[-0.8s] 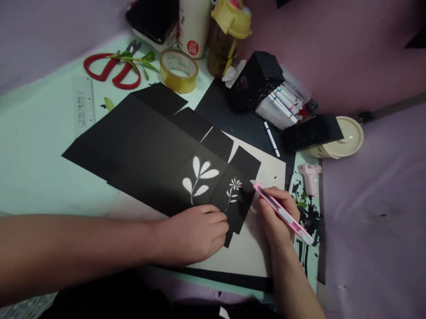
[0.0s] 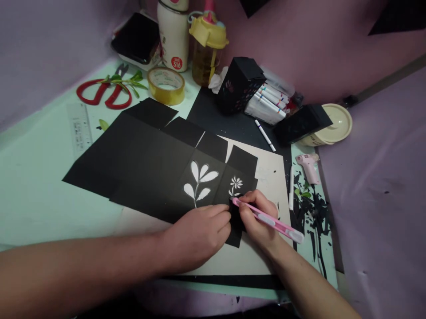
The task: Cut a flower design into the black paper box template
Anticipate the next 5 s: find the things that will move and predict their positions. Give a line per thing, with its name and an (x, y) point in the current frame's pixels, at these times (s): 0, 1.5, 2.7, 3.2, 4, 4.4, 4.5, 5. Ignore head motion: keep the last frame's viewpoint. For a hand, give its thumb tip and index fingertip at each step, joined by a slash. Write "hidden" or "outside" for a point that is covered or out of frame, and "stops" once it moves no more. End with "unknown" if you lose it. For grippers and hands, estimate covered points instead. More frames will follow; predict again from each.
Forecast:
pink craft knife: (268, 219) (261, 234) (262, 243) (266, 244) (269, 224) (266, 223) (265, 223) (261, 234)
left hand: (230, 231)/(231, 229) (223, 224)/(228, 221) (220, 226)/(227, 215) stops
right hand: (241, 204)/(241, 207) (237, 210)/(235, 213) (239, 217)/(248, 232) (240, 218)/(248, 233) (242, 206)/(242, 207) (238, 207)/(240, 208) (238, 206)/(240, 208) (237, 209)/(236, 214)

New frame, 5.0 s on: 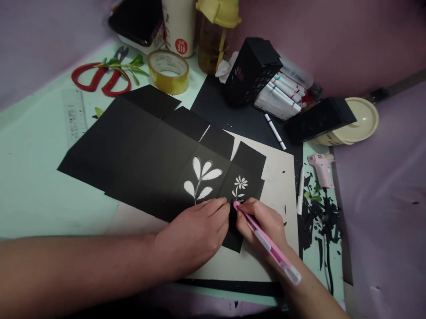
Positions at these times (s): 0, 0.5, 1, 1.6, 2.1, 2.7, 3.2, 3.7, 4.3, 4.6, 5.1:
pink craft knife: (266, 242) (264, 251) (268, 256) (275, 240) (272, 231) (263, 246) (262, 253) (267, 254) (262, 256) (275, 240) (296, 187)
right hand: (240, 212)/(239, 218) (242, 218)/(244, 235) (244, 222)/(253, 242) (244, 214)/(245, 216) (241, 211)/(244, 211) (239, 212)/(237, 220) (241, 222)/(241, 234) (243, 223)/(246, 238) (241, 222)/(238, 231) (248, 213)/(244, 213) (257, 186)/(256, 186)

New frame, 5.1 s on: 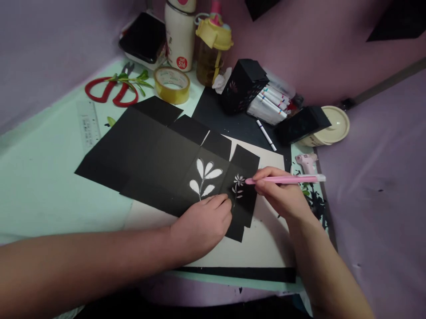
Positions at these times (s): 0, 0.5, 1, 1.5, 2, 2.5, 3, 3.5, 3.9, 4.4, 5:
pink craft knife: (285, 180) (263, 181) (261, 182) (260, 180) (260, 179) (261, 179) (269, 193) (267, 193) (267, 191) (266, 192) (270, 189)
right hand: (254, 181)/(253, 182) (244, 193)/(248, 190) (242, 194)/(247, 191) (238, 191)/(247, 189) (237, 190)/(249, 188) (238, 187)/(249, 188) (244, 195)/(251, 197) (243, 197)/(249, 197) (242, 195)/(247, 196) (242, 195)/(248, 196) (244, 191)/(251, 194)

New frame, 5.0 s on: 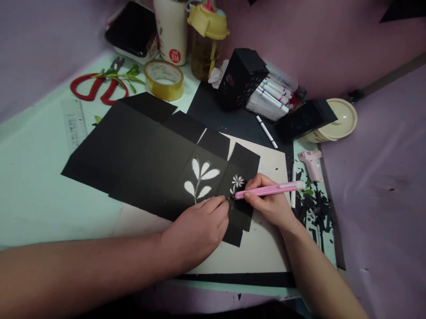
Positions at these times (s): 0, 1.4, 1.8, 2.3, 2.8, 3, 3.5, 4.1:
pink craft knife: (270, 190) (271, 195) (268, 199) (266, 220) (264, 227) (265, 228) (268, 232) (273, 223)
right hand: (242, 192)/(250, 195) (246, 194)/(247, 196) (245, 196)/(246, 200) (243, 206)/(242, 212) (243, 206)/(242, 217) (243, 207)/(243, 218) (245, 206)/(246, 220) (249, 207)/(251, 214)

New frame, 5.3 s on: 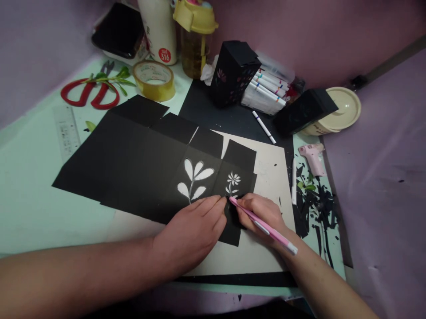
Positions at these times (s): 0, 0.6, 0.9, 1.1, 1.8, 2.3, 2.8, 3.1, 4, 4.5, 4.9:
pink craft knife: (263, 225) (270, 228) (272, 222) (268, 221) (269, 220) (268, 214) (269, 214) (269, 215) (267, 221) (265, 221) (262, 229)
left hand: (216, 225)/(224, 214) (217, 226)/(224, 213) (216, 226)/(222, 216) (216, 225)/(222, 218) (214, 227)/(221, 218) (214, 227)/(221, 219) (214, 225)/(220, 222) stops
right hand: (240, 208)/(239, 215) (244, 208)/(245, 220) (246, 207)/(247, 215) (244, 207)/(245, 214) (243, 206)/(247, 213) (242, 204)/(244, 210) (244, 205)/(245, 209) (243, 206)/(244, 209) (241, 208)/(241, 211) (239, 206)/(239, 210) (237, 209)/(235, 212)

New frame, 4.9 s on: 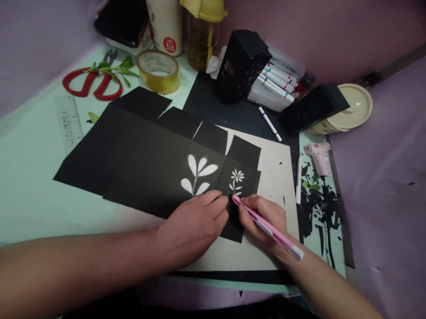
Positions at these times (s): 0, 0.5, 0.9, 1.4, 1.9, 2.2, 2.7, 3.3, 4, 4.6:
pink craft knife: (267, 227) (266, 226) (262, 237) (265, 240) (258, 236) (253, 233) (272, 217) (254, 213) (323, 185) (302, 180)
left hand: (224, 220)/(225, 220) (223, 218)/(225, 219) (218, 221)/(222, 218) (219, 222)/(222, 218) (217, 223)/(222, 216) (218, 220)/(223, 213) (219, 221)/(220, 218) (221, 217)/(222, 214) (223, 219)/(223, 216) (234, 240)/(232, 235)
right hand: (241, 206)/(239, 209) (241, 205)/(239, 209) (240, 208)/(241, 219) (242, 213)/(247, 227) (237, 211)/(237, 219) (237, 207)/(237, 217) (247, 199)/(242, 191) (236, 197)/(228, 191) (309, 165)/(309, 161) (295, 166)/(293, 156)

